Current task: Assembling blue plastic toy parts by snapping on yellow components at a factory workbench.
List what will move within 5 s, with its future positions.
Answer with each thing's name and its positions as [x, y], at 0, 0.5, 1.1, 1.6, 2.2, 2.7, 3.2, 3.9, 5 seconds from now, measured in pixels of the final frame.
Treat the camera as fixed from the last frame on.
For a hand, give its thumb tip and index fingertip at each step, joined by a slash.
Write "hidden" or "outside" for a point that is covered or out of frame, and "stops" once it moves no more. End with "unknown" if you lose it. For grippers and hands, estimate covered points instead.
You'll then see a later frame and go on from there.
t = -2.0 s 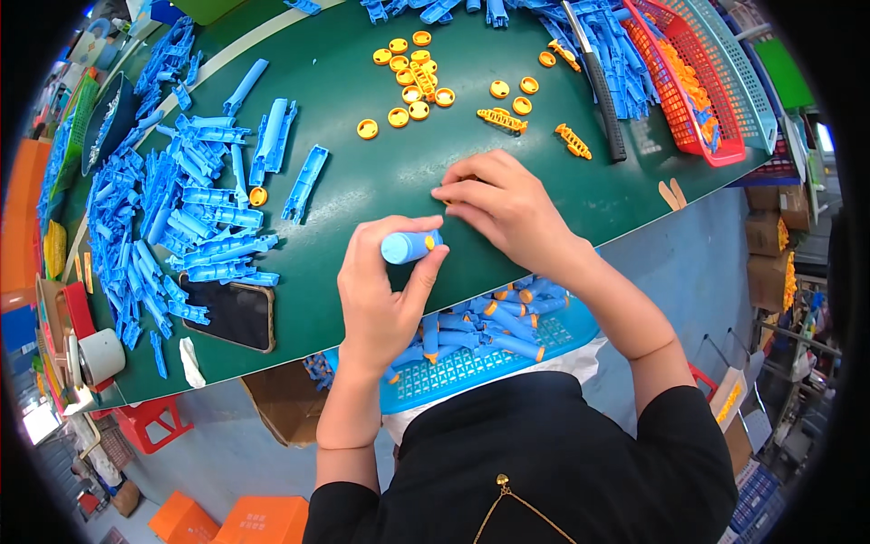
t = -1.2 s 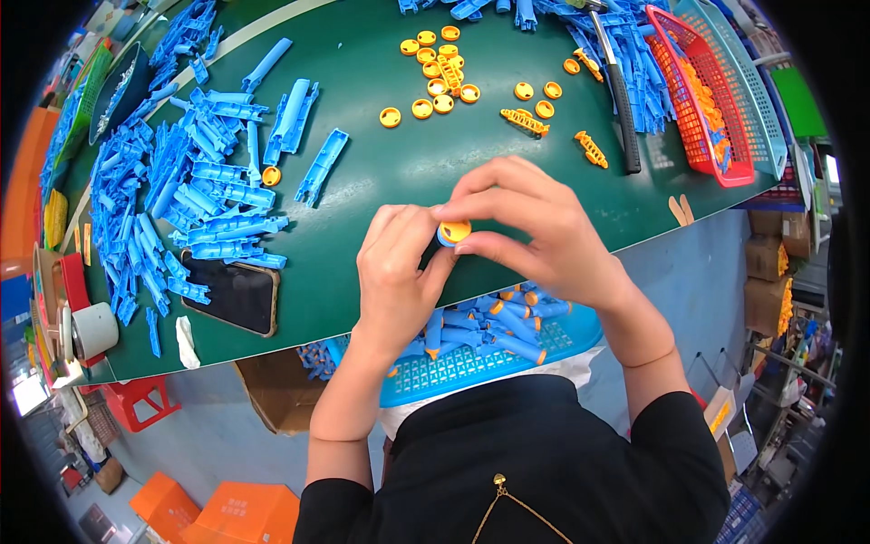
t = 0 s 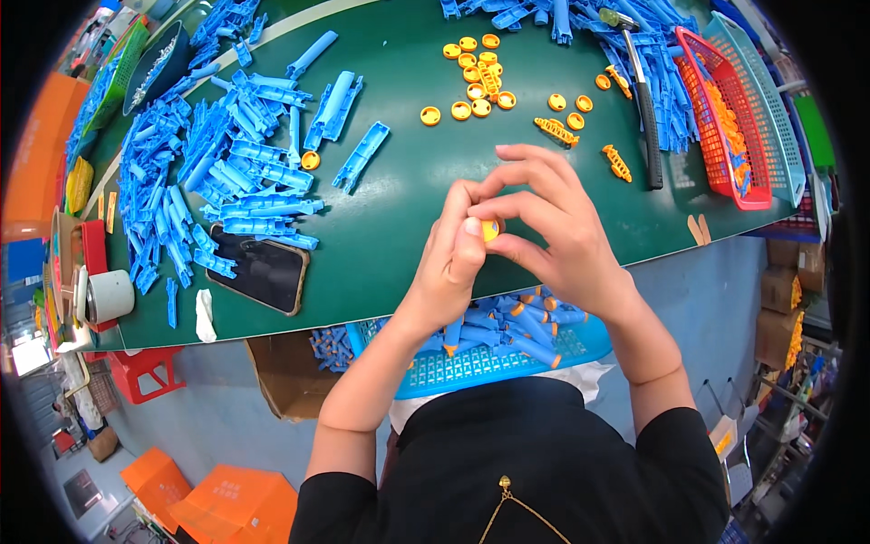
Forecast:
blue plastic tube assembly: [500, 292] [517, 332] stops
round yellow cap: [487, 230] [525, 359] stops
blue plastic half shell: [360, 156] [367, 150] [435, 198] [454, 201] [452, 204] [477, 213] [484, 223] [483, 271] [468, 211]
yellow ribbed insert: [556, 132] [556, 132] [540, 183] [521, 182] [529, 176] [551, 182] [480, 218] hidden [481, 217]
left hand: [478, 213]/[497, 208] [377, 190]/[368, 166] [455, 244]/[421, 157] [462, 244]/[451, 164] [460, 244]/[432, 168] [481, 256]/[464, 165] [486, 256]/[467, 169] [490, 288]/[478, 254] [443, 192]/[451, 170]
right hand: [491, 241]/[485, 210] [518, 257]/[509, 234] [567, 179]/[556, 167] [529, 186]/[530, 175] [526, 182]/[536, 170] [554, 177]/[559, 171] [487, 201]/[488, 191] [499, 282]/[494, 259] [540, 198]/[537, 151]

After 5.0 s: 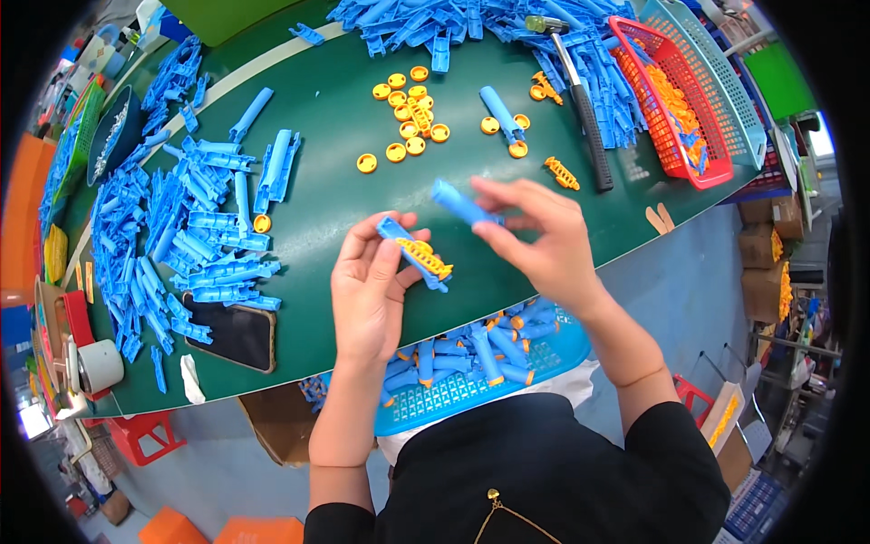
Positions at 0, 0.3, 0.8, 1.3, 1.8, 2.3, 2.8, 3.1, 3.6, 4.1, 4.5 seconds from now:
blue plastic half shell: [412, 254] [424, 261] [424, 264] [425, 267] [415, 267] [414, 278] [398, 282] [408, 287] [414, 288] [430, 324] [374, 306]
yellow ribbed insert: [426, 258] [435, 261] [436, 265] [438, 266] hidden hidden hidden [418, 284] [421, 285] [444, 319] [391, 303]
blue plastic half shell: [464, 207] [428, 236] [426, 241] [430, 243] [416, 255] [413, 274] [398, 278] [408, 285] [414, 287] [423, 323] [372, 303]
left hand: [386, 238]/[393, 213] [405, 249]/[401, 226] [405, 248]/[401, 232] [407, 249]/[400, 228] [395, 271]/[382, 238] [440, 289]/[399, 262] [415, 287]/[381, 244] [414, 290]/[395, 269] [428, 301]/[399, 275] [458, 308]/[431, 306] [420, 293]/[362, 287]
right hand: [484, 226]/[473, 181] [456, 265]/[439, 233] [452, 264]/[434, 237] [453, 266]/[435, 240] [429, 292]/[426, 249] [452, 273]/[447, 243] [442, 291]/[434, 243] [428, 311]/[432, 265] [439, 307]/[440, 269] [468, 279]/[452, 278] [444, 238]/[428, 220]

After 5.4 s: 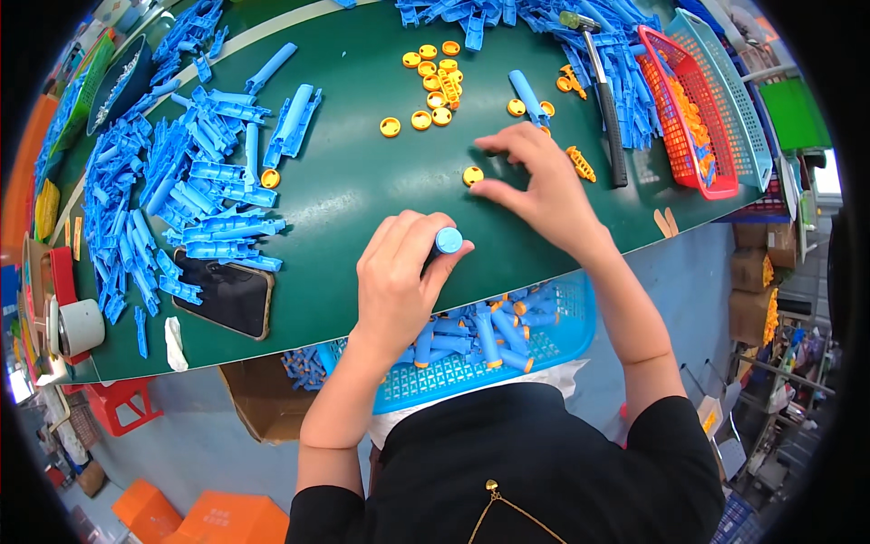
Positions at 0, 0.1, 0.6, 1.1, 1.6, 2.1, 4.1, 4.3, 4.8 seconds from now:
blue plastic half shell: [447, 241] [449, 240] [443, 247] [436, 239] [452, 283] [467, 326] hidden hidden hidden
blue plastic half shell: [447, 238] [449, 237] [443, 244] [436, 236] [452, 281] [467, 326] hidden hidden hidden
round yellow cap: [472, 175] [473, 175] [452, 242] [453, 238] [446, 239] [490, 356] hidden hidden hidden
blue plastic half shell: [292, 117] [292, 117] [292, 117] [292, 117] [292, 117] [292, 117] [422, 219] [437, 222] [437, 223]
yellow ribbed insert: [450, 88] [450, 88] [450, 88] [450, 88] [450, 88] [450, 88] [449, 213] [448, 211] [434, 222]
left hand: [461, 244]/[448, 227] [462, 244]/[447, 226] [450, 252]/[446, 224] [429, 252]/[448, 210] [450, 232]/[443, 217] [437, 242]/[423, 230] [443, 271]/[430, 185] [453, 269]/[414, 175] [448, 254]/[407, 164]
right hand: [486, 174]/[485, 150] [472, 195]/[483, 164] [446, 269]/[469, 227] [441, 262]/[476, 234] [448, 250]/[454, 222] [475, 115]/[477, 97] [455, 194]/[457, 188] [455, 194]/[458, 187] [431, 203]/[428, 194]

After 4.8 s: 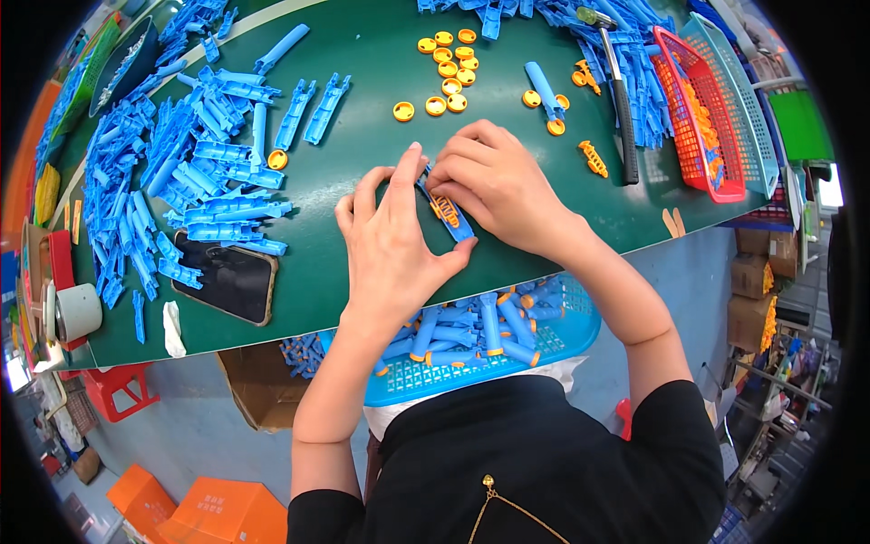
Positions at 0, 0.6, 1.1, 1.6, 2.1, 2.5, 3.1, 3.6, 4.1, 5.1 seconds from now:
blue plastic half shell: [545, 91] [545, 91] [546, 86] [552, 69] [456, 181] [455, 186] [441, 207] [439, 220] [441, 214] [444, 233]
blue plastic half shell: [447, 211] [452, 223] [476, 208] [420, 185] [444, 195] [442, 202] [439, 217] [438, 225] [439, 219] [440, 237]
yellow ribbed insert: [444, 209] [436, 230] [455, 220] [420, 196] [445, 201] [448, 206] hidden hidden hidden [430, 228]
left hand: [456, 243]/[419, 150] [464, 263]/[440, 198] [446, 217]/[459, 198] [394, 167]/[435, 143] [429, 184]/[430, 151] [431, 188]/[433, 156] [421, 218]/[403, 186] [463, 236]/[421, 198] [455, 229]/[411, 196] [432, 243]/[395, 215]
right hand: [442, 190]/[439, 181] [453, 239]/[444, 217] [542, 103]/[548, 90] [555, 108]/[555, 74] [476, 221]/[460, 171] [471, 225]/[454, 178] [452, 250]/[460, 206] [471, 225]/[472, 199] [467, 225]/[478, 205] [467, 245]/[465, 209]

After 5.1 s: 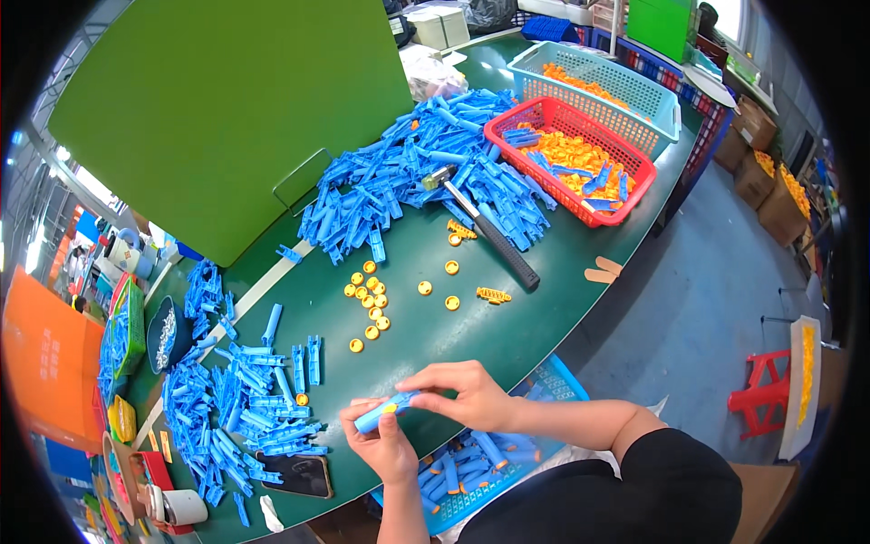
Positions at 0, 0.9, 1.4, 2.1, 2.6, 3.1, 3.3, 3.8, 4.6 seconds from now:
blue plastic half shell: [385, 411] [389, 408] [411, 398] [419, 393] hidden hidden hidden hidden hidden
blue plastic half shell: [385, 413] [391, 409] [411, 400] [420, 395] hidden hidden hidden hidden hidden
round yellow cap: [451, 267] [451, 267] [448, 262] [408, 394] [411, 396] [415, 393] [419, 389] hidden hidden
left hand: [389, 417]/[369, 408] [400, 413]/[382, 402] [430, 393]/[414, 388] [433, 395]/[415, 387] [432, 397]/[417, 389] [402, 390]/[432, 370] [408, 388]/[430, 363] [405, 380]/[430, 368] [363, 394]/[353, 382]
right hand: [412, 409]/[403, 388] [422, 393]/[415, 384] [455, 262]/[448, 253] [417, 399]/[399, 388] [423, 404]/[399, 390] [423, 401]/[398, 386] [417, 388]/[389, 376] [407, 376]/[393, 379] [390, 233]/[384, 231]

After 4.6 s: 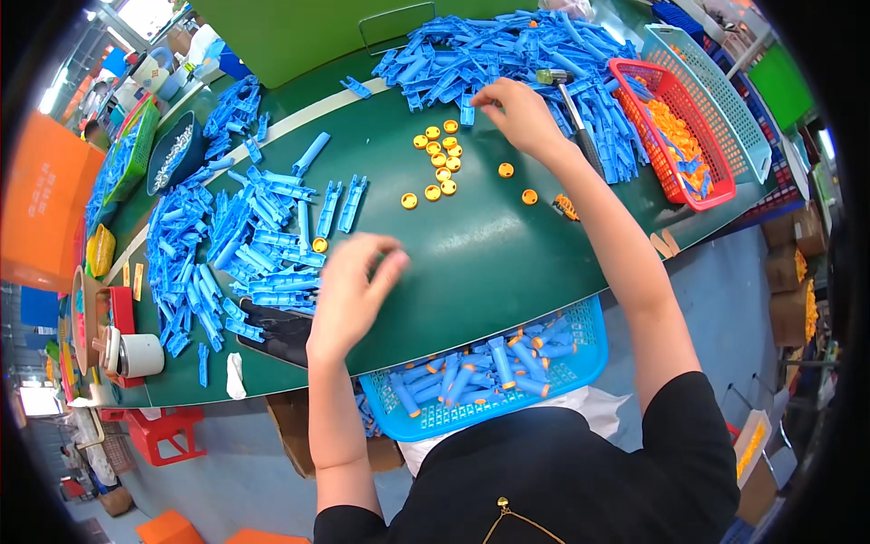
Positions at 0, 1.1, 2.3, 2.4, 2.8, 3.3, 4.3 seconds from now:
blue plastic half shell: [352, 204] [443, 288] [439, 281] [450, 290] [440, 274] [446, 281] [463, 330]
yellow ribbed insert: hidden [551, 126] [479, 167] [482, 177] [481, 178] [444, 282] [451, 336]
left hand: [396, 264]/[389, 248] [455, 311]/[424, 257] [459, 304]/[429, 260] [449, 305]/[423, 266] [460, 316]/[422, 247] [464, 310]/[428, 241] [463, 336]/[463, 320]
right hand: [480, 109]/[474, 104] [558, 132]/[557, 123] [488, 170]/[479, 158] [486, 172]/[474, 163] [487, 166]/[491, 159] [450, 268]/[446, 261] [507, 297]/[513, 286]

